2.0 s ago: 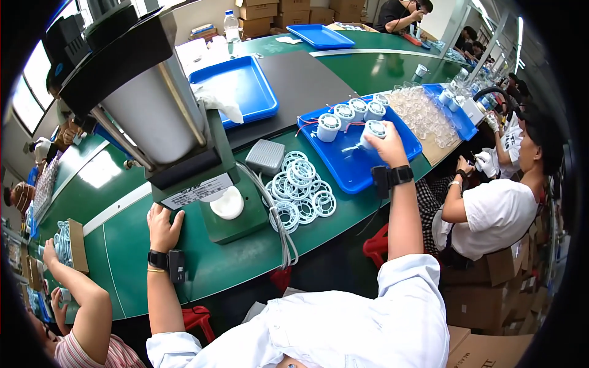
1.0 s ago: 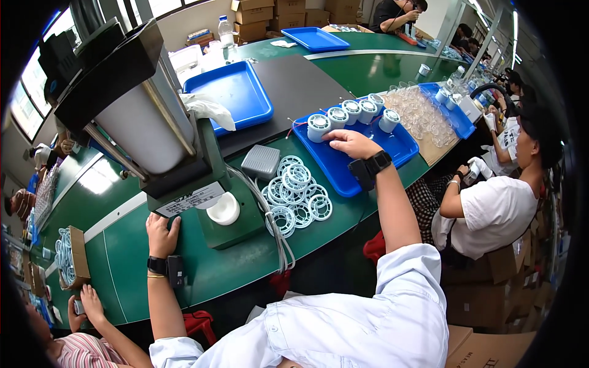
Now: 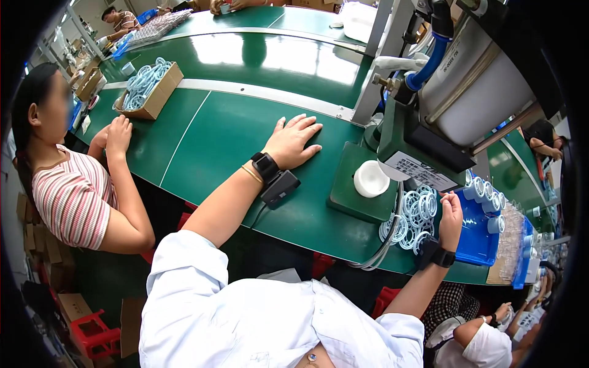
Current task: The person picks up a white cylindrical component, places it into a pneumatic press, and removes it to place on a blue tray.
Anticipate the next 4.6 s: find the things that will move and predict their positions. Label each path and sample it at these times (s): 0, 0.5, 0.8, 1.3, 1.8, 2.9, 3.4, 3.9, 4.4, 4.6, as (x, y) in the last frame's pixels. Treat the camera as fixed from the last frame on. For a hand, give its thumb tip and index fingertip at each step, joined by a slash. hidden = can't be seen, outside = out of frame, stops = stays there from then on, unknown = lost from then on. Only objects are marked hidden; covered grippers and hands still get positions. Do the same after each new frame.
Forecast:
white cylindrical component: hidden hidden hidden hidden hidden hidden (235, 132) (302, 143) (378, 175) (372, 177)
right hand: (445, 200)/(442, 203) (446, 199)/(443, 203) (446, 200)/(441, 204) (446, 200)/(442, 204) (446, 199)/(442, 204) (446, 198)/(444, 201) (447, 197)/(445, 201) (443, 196)/(440, 200) (446, 195)/(444, 191) (421, 190)/(420, 184)

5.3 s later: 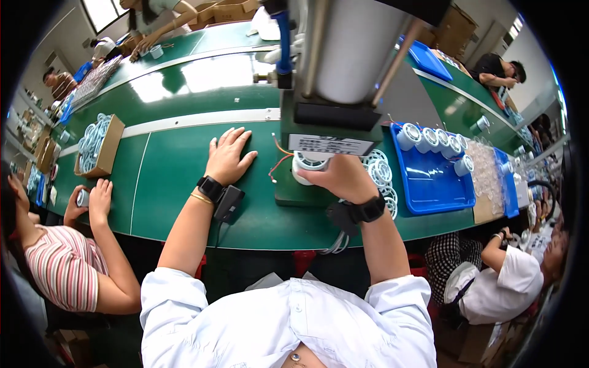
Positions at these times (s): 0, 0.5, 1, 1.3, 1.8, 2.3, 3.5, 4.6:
white cylindrical component: (311, 166) (436, 165) (453, 159) hidden hidden hidden hidden (454, 162)
white cylindrical component: hidden hidden hidden hidden hidden hidden (147, 166) (311, 164)
left hand: (255, 156)/(248, 134) (251, 154)/(248, 132) (250, 155)/(246, 136) (262, 151)/(256, 130) (265, 148)/(258, 130) (265, 149)/(259, 131) (231, 153)/(227, 137) (313, 180)/(315, 143)
right hand: (304, 177)/(310, 145) (429, 165)/(443, 153) (457, 169)/(463, 160) (434, 156)/(433, 150) (401, 158)/(403, 156) (400, 159)/(402, 158) (400, 160)/(403, 163) (398, 167)/(400, 168)

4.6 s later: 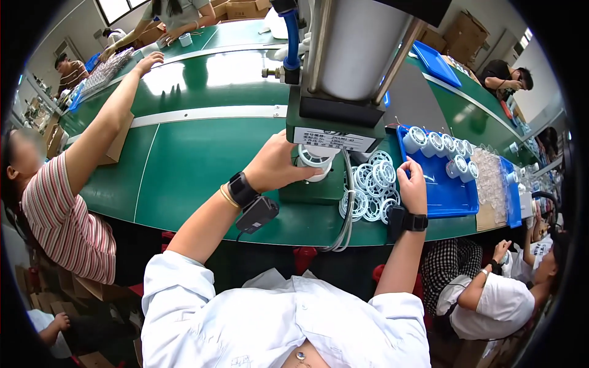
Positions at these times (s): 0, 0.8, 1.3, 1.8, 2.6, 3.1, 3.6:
white cylindrical component: (315, 162) (315, 167) (365, 142) (443, 169) (449, 167) stops
left hand: (316, 176)/(319, 141) (257, 154)/(251, 131) (250, 156)/(248, 136) (248, 155)/(245, 139) (242, 156)/(241, 138) (247, 159)/(247, 139) (254, 160)/(255, 137)
right hand: (401, 169)/(403, 171) (360, 166)/(360, 159) (319, 156)/(328, 129) (438, 170)/(455, 160) (386, 161)/(395, 156) (390, 162)/(396, 159) (394, 164)/(399, 161)

